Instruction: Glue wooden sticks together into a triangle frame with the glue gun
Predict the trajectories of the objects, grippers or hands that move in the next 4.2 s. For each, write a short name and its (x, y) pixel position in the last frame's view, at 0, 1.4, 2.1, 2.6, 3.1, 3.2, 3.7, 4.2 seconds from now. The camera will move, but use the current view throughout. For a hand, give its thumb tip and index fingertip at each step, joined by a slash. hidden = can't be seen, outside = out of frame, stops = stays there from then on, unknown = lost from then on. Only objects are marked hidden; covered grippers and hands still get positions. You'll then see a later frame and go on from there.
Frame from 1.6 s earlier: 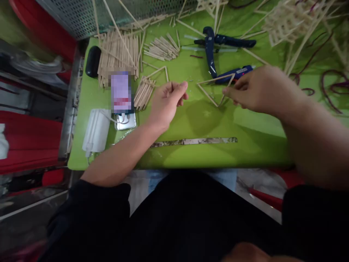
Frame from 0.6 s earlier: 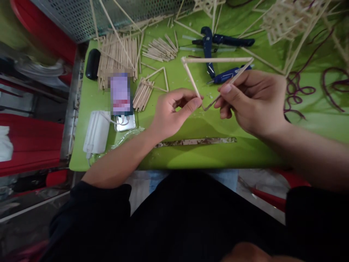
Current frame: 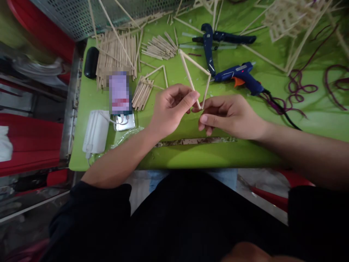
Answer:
wooden stick triangle frame: (197, 78) (176, 66) (200, 84) (186, 75) (186, 75) (189, 75) (199, 76) (204, 66)
left hand: (201, 89)/(196, 101) (173, 72)/(176, 83) (189, 84)/(187, 88) (179, 75)/(182, 83) (181, 81)/(185, 85) (182, 81)/(185, 84) (193, 91)/(190, 80) (192, 85)/(192, 91)
right hand: (195, 128)/(194, 118) (203, 117)/(219, 124) (207, 102)/(221, 98) (203, 110)/(222, 111) (208, 113)/(197, 115) (209, 110)/(194, 104) (219, 86)/(219, 103) (256, 57)/(226, 84)

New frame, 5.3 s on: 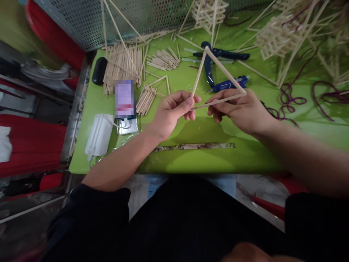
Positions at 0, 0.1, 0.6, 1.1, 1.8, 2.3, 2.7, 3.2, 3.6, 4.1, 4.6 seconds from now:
wooden stick triangle frame: (214, 84) (217, 87) (230, 111) (228, 105) (219, 93) (186, 62) (174, 68) (198, 92) (212, 109) (204, 96) (196, 86)
left hand: (199, 97)/(199, 104) (199, 99)/(200, 105) (214, 121)/(205, 124) (211, 115)/(207, 118) (202, 105)/(200, 108) (177, 86)/(183, 89) (179, 92)/(182, 94) (199, 104)/(196, 116) (207, 113)/(204, 130) (197, 105)/(199, 120) (192, 100)/(191, 110)
right hand: (205, 102)/(208, 106) (211, 95)/(211, 99) (211, 104)/(216, 103) (206, 99)/(216, 109) (236, 83)/(245, 81) (229, 82)/(237, 92) (212, 100)/(211, 100) (221, 95)/(220, 94) (225, 95)/(227, 99) (238, 81)/(251, 98) (213, 100)/(215, 100)

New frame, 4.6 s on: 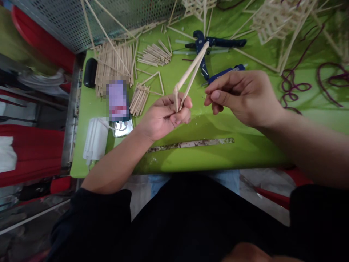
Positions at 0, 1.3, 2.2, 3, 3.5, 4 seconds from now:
wooden stick triangle frame: (188, 82) (199, 77) (211, 66) (205, 76) (201, 75) (204, 73)
left hand: (185, 96)/(184, 107) (179, 87)/(181, 93) (185, 107)/(173, 112) (197, 104)/(188, 115) (191, 99)/(185, 112) (192, 97)/(189, 108)
right hand: (205, 95)/(208, 94) (199, 117)/(207, 99) (215, 81)/(217, 96) (205, 91)/(216, 96) (219, 77)/(216, 99) (223, 75)/(219, 100)

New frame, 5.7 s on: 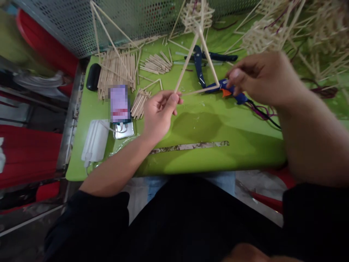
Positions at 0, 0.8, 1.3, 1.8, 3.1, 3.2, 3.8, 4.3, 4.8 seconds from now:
wooden stick triangle frame: (197, 70) (200, 80) (203, 85) (204, 95) (188, 102) (182, 105) (168, 109) (170, 109) (172, 112)
blue hot glue gun: (227, 87) (227, 87) (227, 87) (227, 87) (268, 33) (245, 54) (240, 72) (242, 84) (240, 88)
left hand: (179, 96)/(182, 96) (169, 92)/(177, 93) (183, 100)/(185, 96) (197, 110)/(196, 111) (176, 90)/(181, 105) (174, 89)/(178, 106) (166, 84)/(163, 109) (168, 87)/(161, 110) (170, 90)/(162, 111)
right hand: (223, 83)/(221, 86) (199, 110)/(212, 121) (195, 114)/(205, 123) (192, 122)/(197, 122) (249, 65)/(255, 59) (235, 76)/(236, 74) (240, 87)/(231, 102) (244, 89)/(231, 111) (241, 95)/(234, 116)

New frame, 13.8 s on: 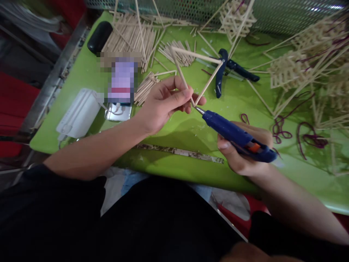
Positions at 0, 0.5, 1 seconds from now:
wooden stick triangle frame: (196, 71) (190, 68) (181, 64)
left hand: (198, 86)/(187, 98) (194, 81)/(183, 95) (188, 76)/(176, 91)

